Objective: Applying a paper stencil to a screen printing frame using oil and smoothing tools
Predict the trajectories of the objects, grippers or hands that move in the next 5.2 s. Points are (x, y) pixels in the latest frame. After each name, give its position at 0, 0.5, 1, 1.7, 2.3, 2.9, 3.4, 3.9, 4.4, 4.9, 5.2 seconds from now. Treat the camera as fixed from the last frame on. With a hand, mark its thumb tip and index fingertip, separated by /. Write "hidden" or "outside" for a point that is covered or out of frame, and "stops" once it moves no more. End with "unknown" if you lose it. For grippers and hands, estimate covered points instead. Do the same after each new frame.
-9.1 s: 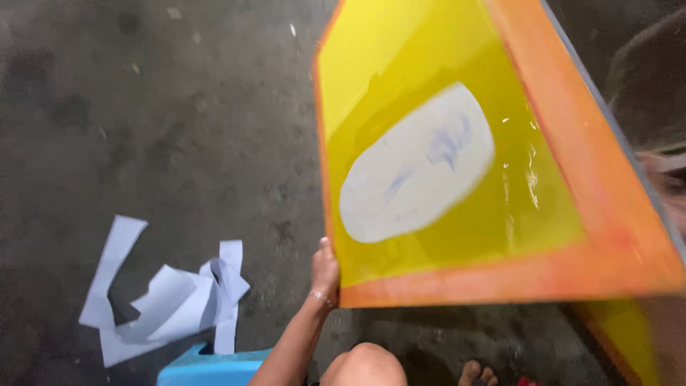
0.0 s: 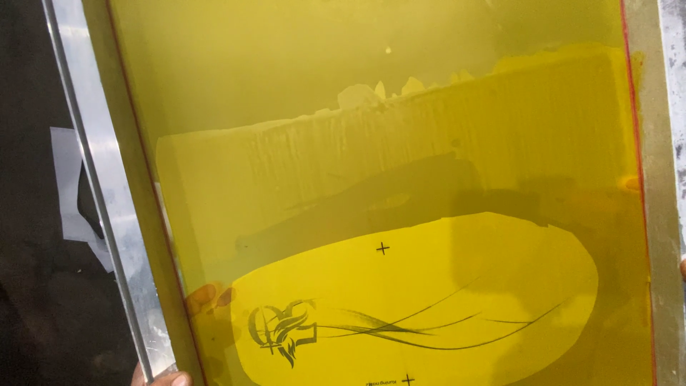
orange screen printing frame with yellow mesh and paper stencil: hidden (437, 120) outside outside (335, 145) (345, 148) (347, 149) (348, 157) (352, 160) stops
thin black scraper: hidden hidden hidden (443, 97) (457, 136) (451, 140) (452, 139) (389, 202) (324, 218) (325, 209) (326, 209)

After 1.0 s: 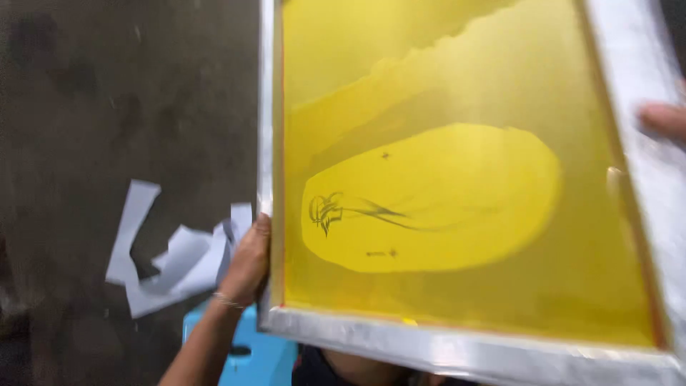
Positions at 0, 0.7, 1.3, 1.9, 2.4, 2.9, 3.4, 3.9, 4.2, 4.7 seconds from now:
orange screen printing frame with yellow mesh and paper stencil: (439, 129) (290, 103) (348, 217) (354, 222) (356, 223) (357, 230) stops
thin black scraper: hidden (417, 179) (438, 216) (436, 221) (437, 221) (387, 263) (334, 274) (335, 268) stops
left hand: (265, 216)/(279, 220) (206, 227)/(228, 226) (269, 274)/(275, 290) (294, 285)/(289, 288) (309, 289)/(292, 285) (326, 288)/(318, 274) (327, 289)/(323, 278) stops
right hand: (609, 32)/(585, 52) (407, 170)/(397, 172) (435, 215)/(440, 227) (436, 222)/(436, 225) (435, 224)/(439, 220) (392, 270)/(388, 258) (343, 280)/(338, 275) stops

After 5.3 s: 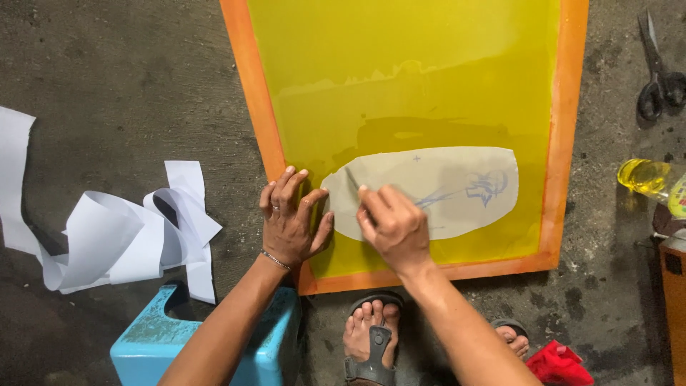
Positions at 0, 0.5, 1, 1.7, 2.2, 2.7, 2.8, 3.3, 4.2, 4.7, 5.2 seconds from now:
orange screen printing frame with yellow mesh and paper stencil: (409, 107) (410, 106) (409, 111) (407, 107) (405, 113) (404, 114) (404, 115) (405, 114) (425, 120) (430, 112) (431, 109)
thin black scraper: (355, 182) (374, 173) (403, 166) (440, 164) (473, 161) (513, 154) (517, 153) (544, 145) (493, 219) (472, 175) (553, 168)
left hand: (332, 212)/(324, 190) (332, 211)/(324, 190) (333, 211)/(324, 190) (334, 212)/(325, 191) (335, 212)/(325, 192) (335, 214)/(324, 193) (335, 214)/(324, 193) (335, 213)/(324, 193) (344, 211)/(328, 192) stops
right hand: (364, 203)/(363, 200) (381, 189)/(377, 191) (409, 187)/(406, 186) (444, 183)/(441, 187) (476, 181)/(474, 185) (512, 174)/(512, 177) (517, 173)/(515, 175) (542, 166)/(543, 166) (487, 233)/(488, 234) (472, 197)/(470, 183) (541, 190)/(552, 178)

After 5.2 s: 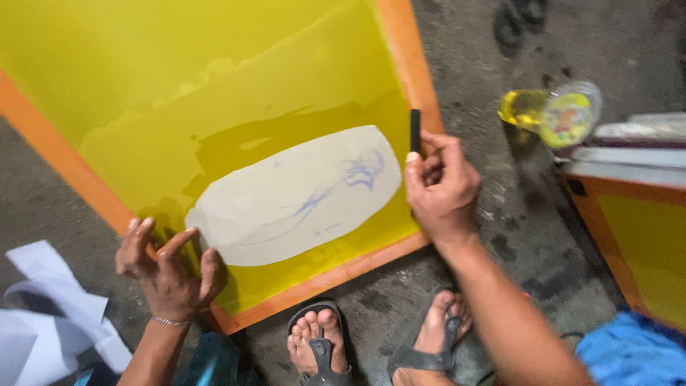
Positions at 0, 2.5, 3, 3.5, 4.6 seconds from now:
orange screen printing frame with yellow mesh and paper stencil: (230, 118) (424, 184) stops
thin black scraper: (416, 134) (553, 375) (548, 286) (541, 285) (541, 285)
red cloth: (526, 297) (526, 297) (526, 297) (514, 336) (222, 333)
pink cloth: hidden (551, 379) (557, 293) (546, 283) (546, 283)
right hand: (416, 159)/(424, 143) outside/(547, 378) (570, 306)/(568, 303) (502, 339)/(506, 341) (251, 368)/(212, 338)

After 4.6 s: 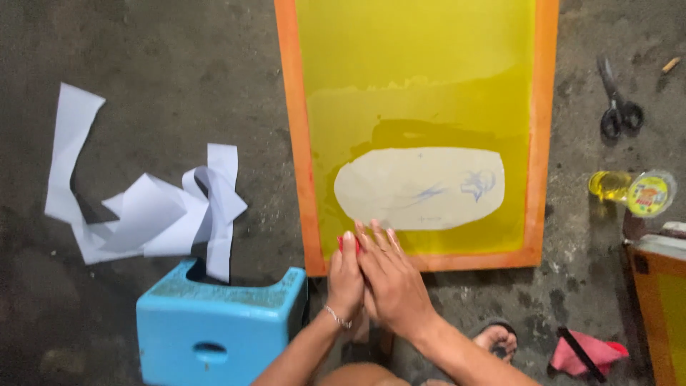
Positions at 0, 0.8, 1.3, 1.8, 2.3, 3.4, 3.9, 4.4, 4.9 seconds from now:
orange screen printing frame with yellow mesh and paper stencil: (416, 107) (419, 108) (412, 109) (402, 107) (396, 106) (398, 111) (396, 111) (409, 107) (420, 108)
red cloth: (347, 243) (352, 138) (411, 127) (491, 127) (520, 157) (466, 218) (396, 256) (361, 260) (321, 156)
left hand: (348, 235)/(366, 259) (375, 233)/(358, 216) (376, 234)/(366, 210) (377, 234)/(367, 210) (377, 234)/(367, 210) (378, 236)/(367, 212) (370, 235)/(364, 211) (333, 240)/(331, 217) (301, 244)/(293, 232)
right hand: (366, 272)/(353, 236) (356, 166)/(334, 145) (391, 148)/(395, 122) (465, 143)/(480, 115) (502, 169)/(524, 148) (457, 238)/(451, 223) (396, 279)/(383, 265) (373, 263)/(363, 260) (310, 173)/(302, 166)

